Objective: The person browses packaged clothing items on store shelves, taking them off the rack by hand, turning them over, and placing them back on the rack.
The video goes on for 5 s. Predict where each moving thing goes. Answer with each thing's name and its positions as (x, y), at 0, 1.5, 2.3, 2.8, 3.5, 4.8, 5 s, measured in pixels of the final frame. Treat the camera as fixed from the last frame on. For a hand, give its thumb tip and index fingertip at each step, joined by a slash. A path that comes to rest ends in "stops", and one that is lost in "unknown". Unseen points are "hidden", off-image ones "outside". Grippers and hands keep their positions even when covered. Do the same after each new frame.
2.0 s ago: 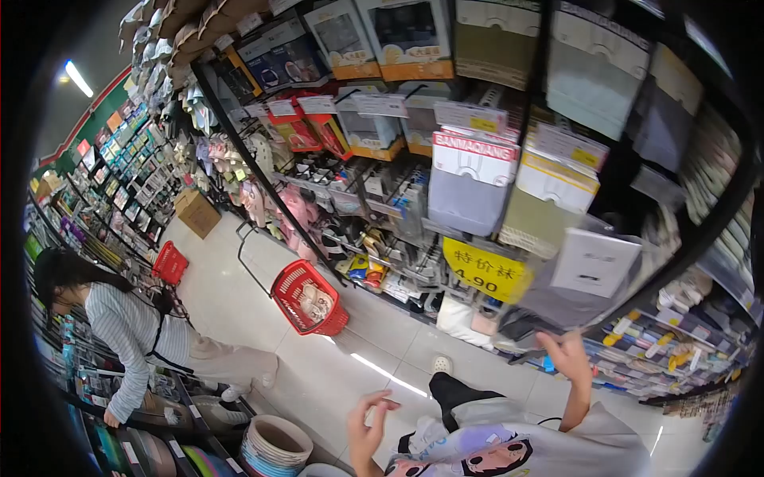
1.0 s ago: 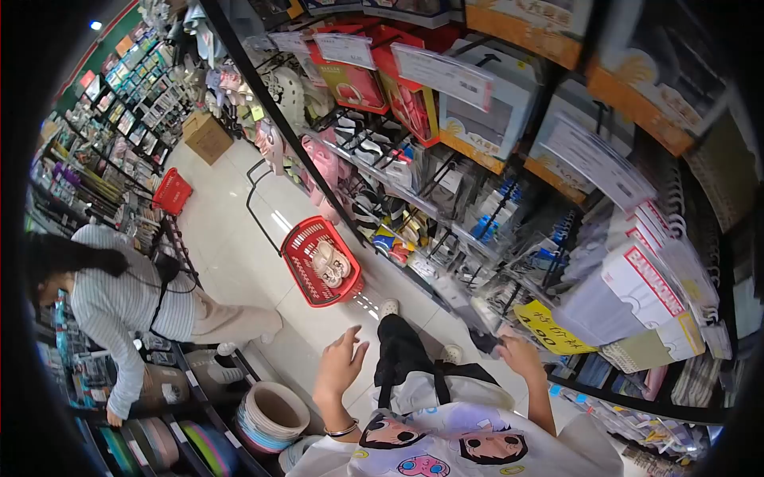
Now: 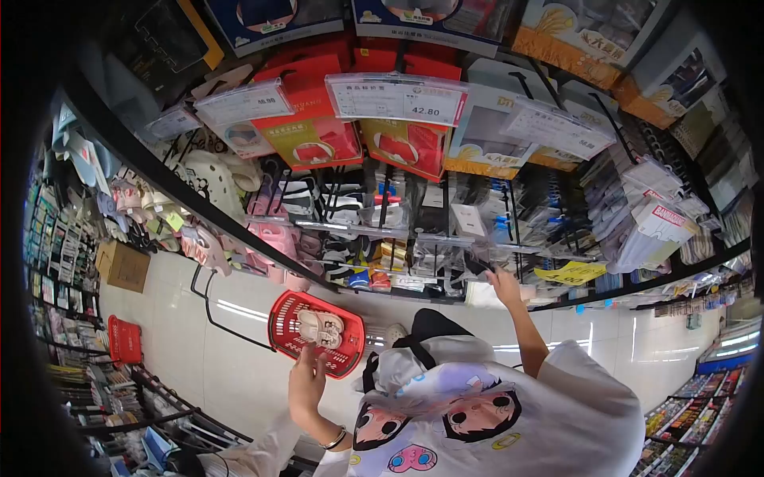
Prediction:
gray socks in clear packet: (474, 242) (476, 233) (452, 230) (428, 251) hidden hidden hidden
left hand: (324, 356)/(315, 345) (381, 346)/(373, 328) (426, 253)/(423, 227) (359, 364)/(353, 359) (343, 318)/(335, 309) (465, 469)/(453, 470) (470, 466)/(458, 463)
right hand: (488, 271)/(493, 270) (487, 270)/(483, 260) (480, 271)/(479, 266) (421, 279)/(422, 284) (442, 346)/(442, 345) (504, 390)/(501, 391) (516, 391)/(512, 392)

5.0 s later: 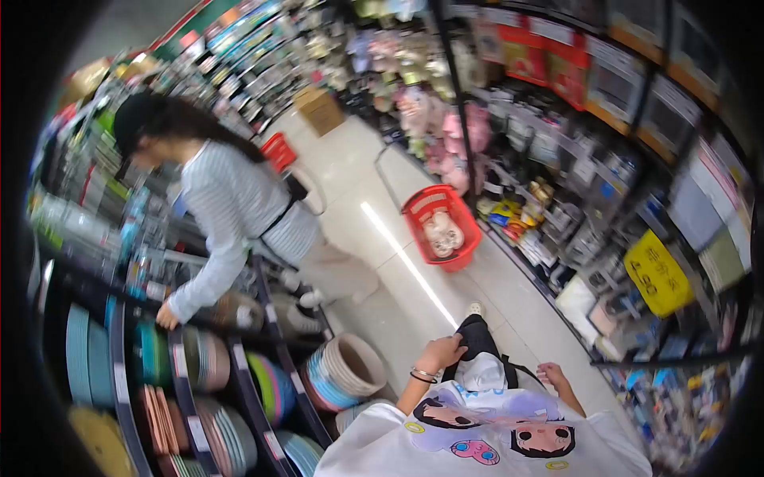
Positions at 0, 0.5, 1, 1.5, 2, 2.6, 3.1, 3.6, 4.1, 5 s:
olive green underwear pack with yellow-white card: (722, 256) (722, 256) (722, 256) (722, 256) (727, 249) (726, 253) (706, 314) (667, 419) (669, 406) (611, 386)
left hand: (464, 351)/(457, 343) (465, 327)/(460, 305) (528, 288)/(525, 270) (643, 259)/(641, 250) (619, 289)/(612, 279) (632, 400)/(623, 391) (637, 409)/(628, 398) (676, 426)/(672, 416) (675, 418)/(673, 408) (618, 388)/(613, 378)
right hand: (542, 367)/(537, 367) (594, 382)/(591, 379) (619, 367)/(615, 364) (708, 318)/(705, 313) (744, 255)/(751, 257) (746, 262)/(746, 261) (730, 318)/(732, 323) (688, 408)/(693, 405) (689, 395)/(693, 391) (704, 323)/(701, 316)

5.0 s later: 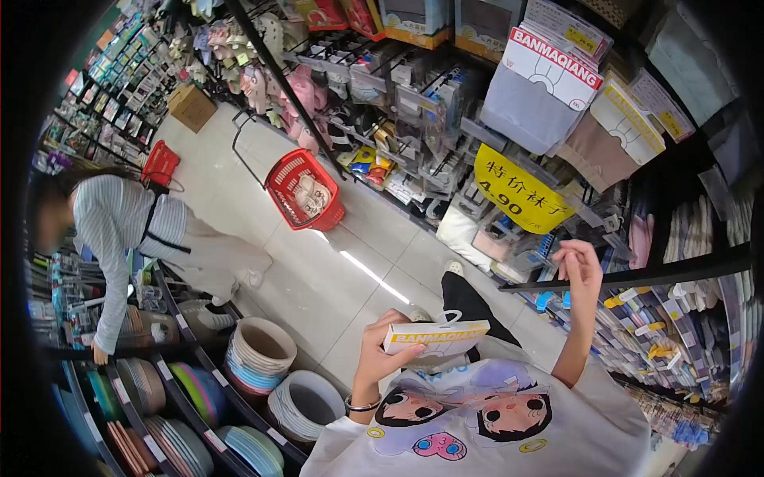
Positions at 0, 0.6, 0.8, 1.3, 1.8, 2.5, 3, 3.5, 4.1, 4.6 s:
olive green underwear pack with yellow-white card: (437, 339) (471, 250) (491, 225) (497, 230) (488, 269) (450, 330) (488, 343) (586, 465) (613, 470) (609, 473)
brown underwear pack with yellow-white card: (610, 138) (610, 138) (610, 138) (612, 147) (625, 174) (629, 371) (638, 405) outside outside (618, 475)
left hand: (424, 347)/(417, 335) (467, 248)/(457, 235) (492, 217)/(482, 206) (499, 221)/(490, 211) (486, 265)/(478, 254) (452, 326)/(446, 285) (510, 345)/(510, 316) (604, 469)/(604, 465) outside/(627, 469) outside/(622, 475)
right hand: (570, 253)/(565, 244) (633, 179)/(636, 168) (641, 175)/(650, 168) (638, 168)/(647, 161) (660, 169)/(655, 154) (649, 384)/(652, 365) (643, 425)/(651, 410) outside outside outside

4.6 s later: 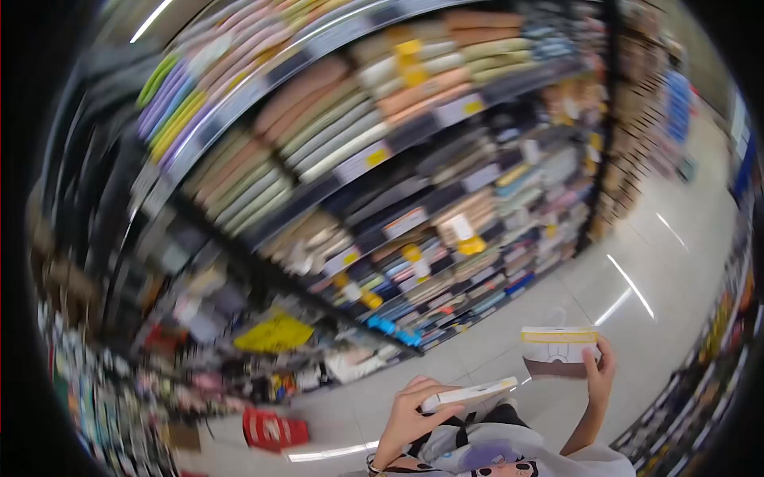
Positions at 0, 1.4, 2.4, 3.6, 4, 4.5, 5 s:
olive green underwear pack with yellow-white card: (469, 397) (269, 475) (220, 371) (266, 396) (383, 334) (486, 272) (496, 236)
brown underwear pack with yellow-white card: (559, 352) (265, 308) (258, 252) hidden hidden hidden hidden
left hand: (456, 406)/(452, 392) outside (210, 374)/(205, 367) (267, 407)/(264, 408) (391, 387)/(387, 382) (500, 356)/(497, 344) (506, 365)/(504, 350)
right hand: (580, 354)/(585, 342) (256, 302)/(261, 296) (257, 249)/(262, 237) (281, 387)/(269, 373) (373, 315)/(370, 303) (498, 263)/(494, 250) (503, 226)/(489, 226)

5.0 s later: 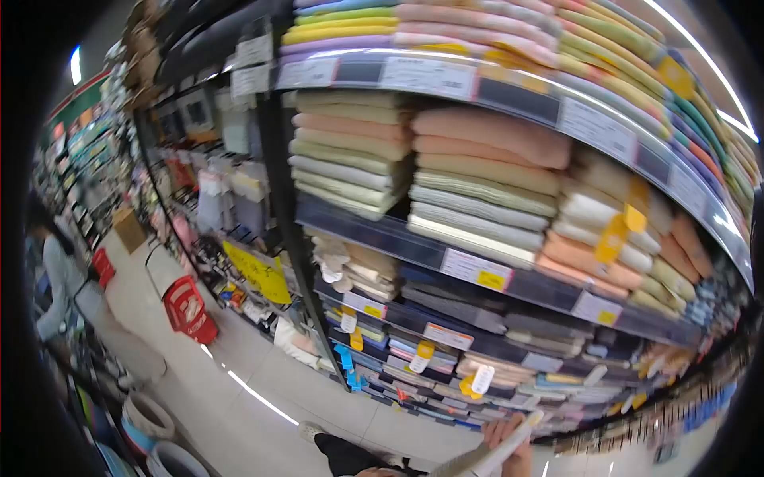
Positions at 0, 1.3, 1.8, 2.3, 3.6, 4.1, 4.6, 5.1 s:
olive green underwear pack with yellow-white card: (501, 448) (221, 236) hidden hidden hidden hidden hidden hidden
left hand: outside (155, 359)/(159, 360) unknown
right hand: (515, 450)/(507, 433) (250, 236)/(261, 234) unknown

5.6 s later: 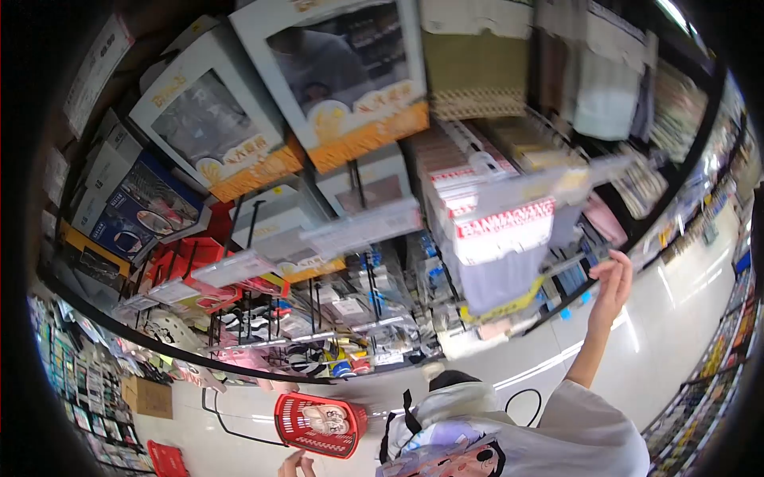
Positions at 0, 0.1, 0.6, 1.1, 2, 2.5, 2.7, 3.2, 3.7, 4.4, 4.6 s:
gray-purple underwear pack with yellow-white card: (563, 211) (563, 211) (563, 211) (563, 211) (563, 211) (563, 211) (563, 211) (563, 211) (577, 225) (591, 235) (599, 252)
left hand: (304, 461)/(299, 451) outside/(309, 476) outside outside (680, 389)/(681, 376) (612, 457)/(605, 455) outside outside outside outside outside
right hand: (619, 265)/(611, 252) (620, 293)/(614, 280) (710, 412)/(713, 390) (717, 359)/(723, 342) (699, 342)/(699, 330) (665, 334)/(660, 322) (647, 310)/(641, 289) (575, 197)/(576, 178) (598, 206)/(599, 193) (620, 209)/(603, 202) (628, 224)/(611, 217)

